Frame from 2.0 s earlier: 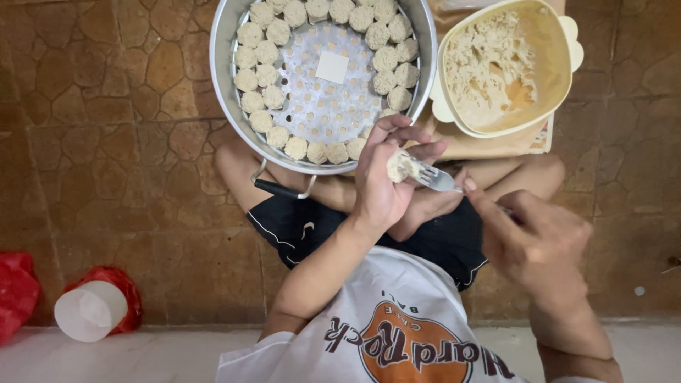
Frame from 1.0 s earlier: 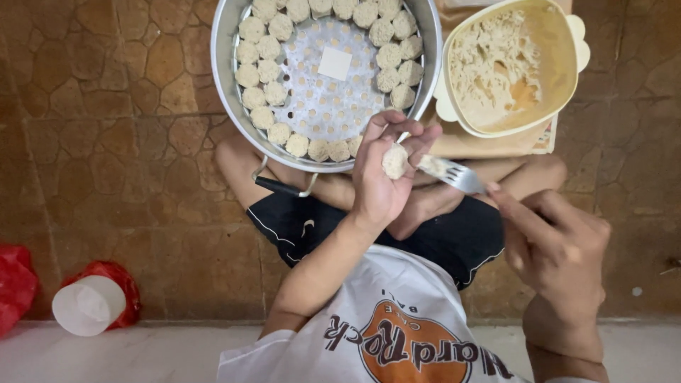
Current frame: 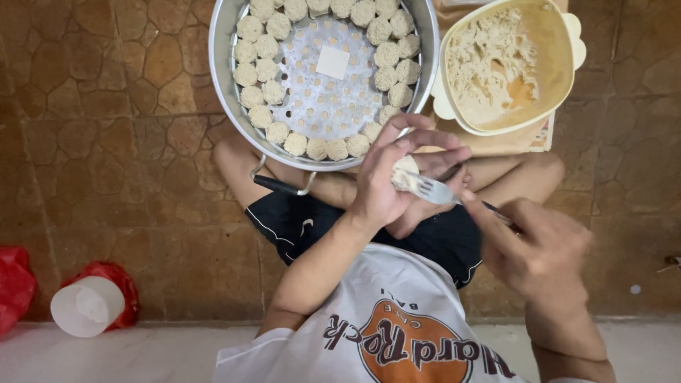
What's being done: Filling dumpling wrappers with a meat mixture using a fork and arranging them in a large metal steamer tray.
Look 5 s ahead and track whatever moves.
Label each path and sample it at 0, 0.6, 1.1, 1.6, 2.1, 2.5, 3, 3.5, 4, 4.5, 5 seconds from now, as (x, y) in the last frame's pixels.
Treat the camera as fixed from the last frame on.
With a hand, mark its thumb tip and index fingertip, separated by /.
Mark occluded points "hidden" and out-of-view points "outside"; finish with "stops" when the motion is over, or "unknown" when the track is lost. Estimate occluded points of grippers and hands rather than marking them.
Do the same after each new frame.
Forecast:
metal fork: (455, 199) (465, 189) (462, 190) (464, 194) (448, 192) (451, 196) (460, 196) (483, 198) (466, 195) (484, 194) (469, 193)
left hand: (409, 146)/(425, 123) (402, 145)/(417, 119) (396, 127)/(426, 101) (398, 133)/(408, 115) (396, 135)/(407, 117) (391, 139)/(398, 119) (391, 137)/(396, 112) (395, 135)/(406, 115) (400, 141)/(413, 117) (395, 140)/(407, 114) (395, 124)/(414, 104)
right hand: (500, 216)/(466, 193) (508, 209)/(478, 186) (503, 201)/(476, 182) (512, 207)/(480, 186) (493, 213)/(465, 184) (490, 219)/(466, 187) (493, 216)/(476, 195) (530, 207)/(499, 196) (512, 211)/(477, 187) (521, 216)/(500, 195) (515, 202)/(483, 184)

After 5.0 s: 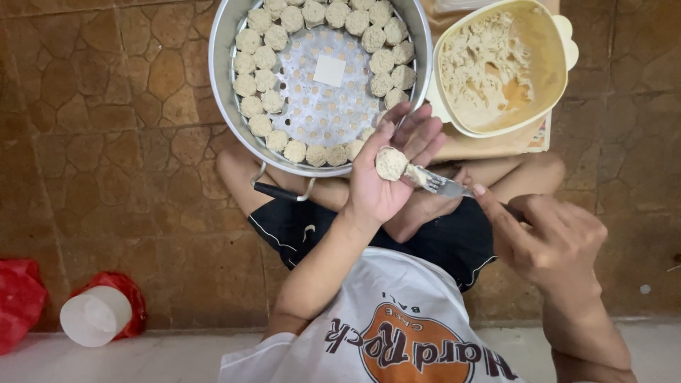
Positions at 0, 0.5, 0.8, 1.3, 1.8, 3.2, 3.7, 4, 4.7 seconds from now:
metal fork: (465, 191) (467, 198) (453, 191) (460, 189) (476, 192) (458, 190) (467, 186) (448, 187) (468, 186)
round filled dumpling: (390, 163) (393, 178) (389, 166) (393, 167) (390, 164) (390, 164) (393, 170) (391, 167) (398, 164)
left hand: (387, 125)/(406, 106) (389, 146)/(401, 114) (380, 129)/(403, 112) (396, 140)/(403, 114) (384, 132)/(397, 117) (389, 132)/(395, 109) (393, 147)/(393, 116) (390, 147)/(392, 118) (393, 149)/(406, 107)
right hand: (512, 199)/(478, 183) (510, 223)/(482, 192) (496, 208)/(467, 185) (496, 211)/(478, 192) (511, 212)/(491, 185) (503, 202)/(473, 181) (504, 213)/(481, 188) (489, 207)/(467, 186) (505, 196)/(483, 179)

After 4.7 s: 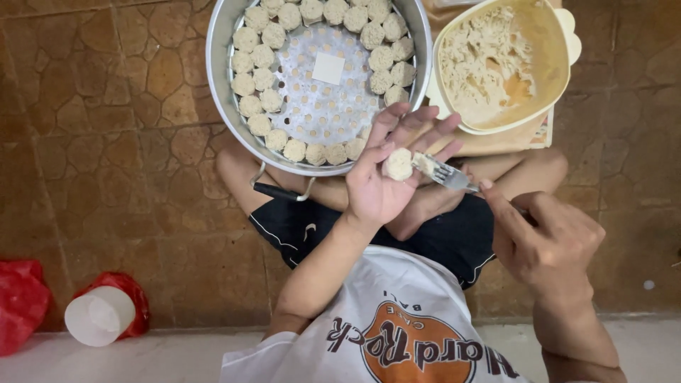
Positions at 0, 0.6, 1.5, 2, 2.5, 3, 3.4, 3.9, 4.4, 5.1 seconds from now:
metal fork: (470, 186) (472, 190) (468, 195) (472, 188) (443, 186) (459, 188) (483, 189) (462, 202) (483, 184) (539, 98)
round filled dumpling: (399, 164) (392, 165) (389, 165) (387, 164) (393, 163) (394, 164) (388, 164) (393, 170) (385, 157) (372, 130)
left hand: (394, 148)/(407, 106) (392, 137)/(395, 113) (391, 143)/(396, 116) (387, 136)/(391, 108) (392, 142)/(400, 115) (395, 142)/(399, 108) (390, 141)/(392, 100) (396, 142)/(405, 113) (387, 134)/(398, 103) (367, 100)/(384, 80)
right hand: (507, 196)/(486, 179) (512, 201)/(488, 186) (506, 215)/(482, 191) (509, 204)/(485, 183) (478, 213)/(456, 183) (497, 207)/(478, 190) (522, 206)/(500, 186) (498, 222)/(479, 200) (515, 207)/(502, 194) (556, 107)/(561, 115)

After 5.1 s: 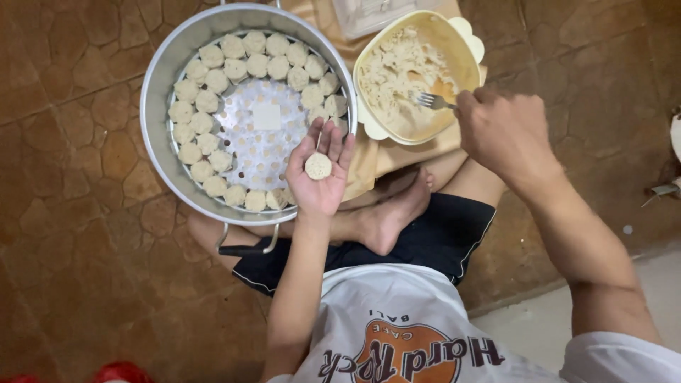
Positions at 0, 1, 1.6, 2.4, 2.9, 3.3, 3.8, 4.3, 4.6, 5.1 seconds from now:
metal fork: (451, 105) (430, 93) (425, 98) (425, 95) (424, 95) (423, 96) (432, 86) (377, 163) (361, 165) (366, 169)
right hand: (467, 110)/(474, 115) (439, 90)/(448, 105) (432, 98)/(442, 102) (432, 97)/(443, 100) (432, 98)/(439, 97) (432, 100)/(438, 98) (441, 92)/(445, 91) (405, 168)/(380, 162) (394, 171)/(370, 168) (394, 172)/(370, 170)

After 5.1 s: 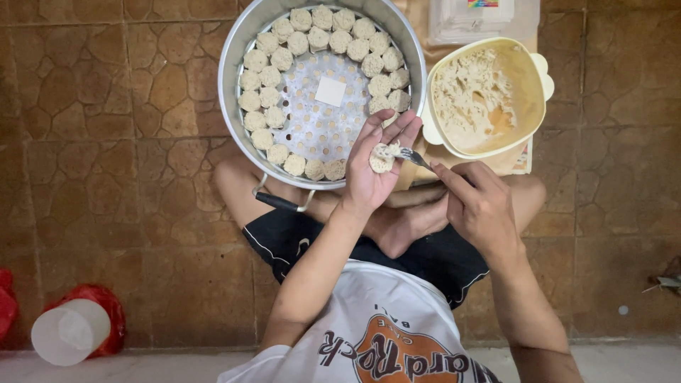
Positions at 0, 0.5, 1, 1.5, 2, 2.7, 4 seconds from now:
metal fork: (430, 168) (431, 172) (432, 176) (443, 179) (465, 177) (441, 181) (447, 197)
round filled dumpling: (381, 159) (376, 158) (374, 159) (385, 168) (389, 167) (394, 165) (388, 172)
left hand: (378, 131)/(388, 111) (371, 130)/(377, 111) (372, 128)/(381, 109) (390, 150)/(392, 115) (391, 147)/(396, 122) (383, 137)/(401, 121) (376, 147)/(399, 133)
right hand: (457, 178)/(434, 170) (450, 177)/(439, 170) (463, 174)/(448, 170) (470, 186)/(461, 174) (500, 179)/(479, 167) (470, 210)/(453, 183) (479, 215)/(454, 196)

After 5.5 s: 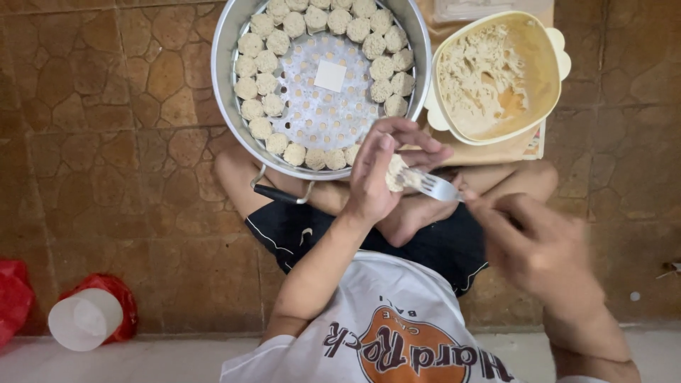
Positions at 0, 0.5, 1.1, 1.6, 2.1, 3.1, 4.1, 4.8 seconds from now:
metal fork: (459, 196) (465, 196) (454, 191) (441, 190) (455, 191) (476, 189) (454, 184) (443, 189)
round filled dumpling: (396, 172) (398, 176) (385, 165) (389, 162) (390, 161) (379, 157) (386, 160) (388, 164)
left hand: (388, 139)/(413, 125) (393, 144)/(416, 127) (385, 147)/(397, 88) (388, 134)/(407, 119) (392, 136)/(402, 114) (370, 122)/(382, 107) (380, 139)/(398, 107) (390, 137)/(395, 112)
right hand: (498, 224)/(473, 197) (505, 222)/(483, 203) (493, 201)/(462, 181) (478, 213)/(452, 186) (494, 213)/(466, 187) (517, 213)/(493, 188) (492, 195)/(462, 172) (484, 206)/(453, 176)

